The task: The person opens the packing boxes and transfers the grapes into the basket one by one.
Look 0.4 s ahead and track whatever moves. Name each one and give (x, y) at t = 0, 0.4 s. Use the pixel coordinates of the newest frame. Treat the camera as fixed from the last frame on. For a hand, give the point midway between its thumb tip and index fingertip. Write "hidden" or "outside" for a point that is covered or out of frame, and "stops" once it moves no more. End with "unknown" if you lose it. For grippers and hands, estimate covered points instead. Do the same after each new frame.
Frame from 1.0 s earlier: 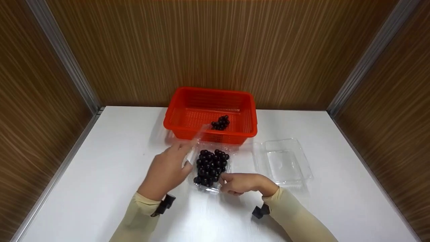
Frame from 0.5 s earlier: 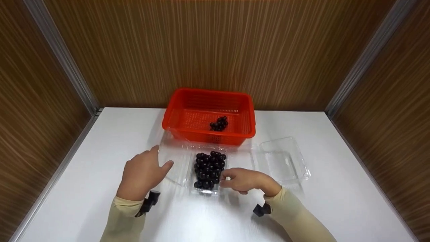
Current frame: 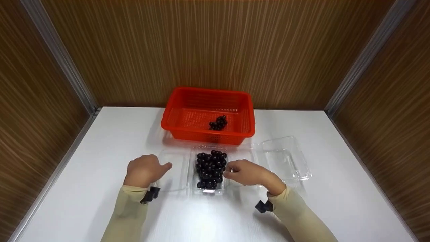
left hand: (169, 168) (192, 150)
right hand: (231, 175) (226, 161)

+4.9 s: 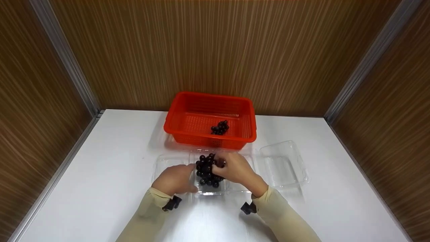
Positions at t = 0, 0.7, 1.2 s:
right hand: (220, 165) (222, 162) (224, 155)

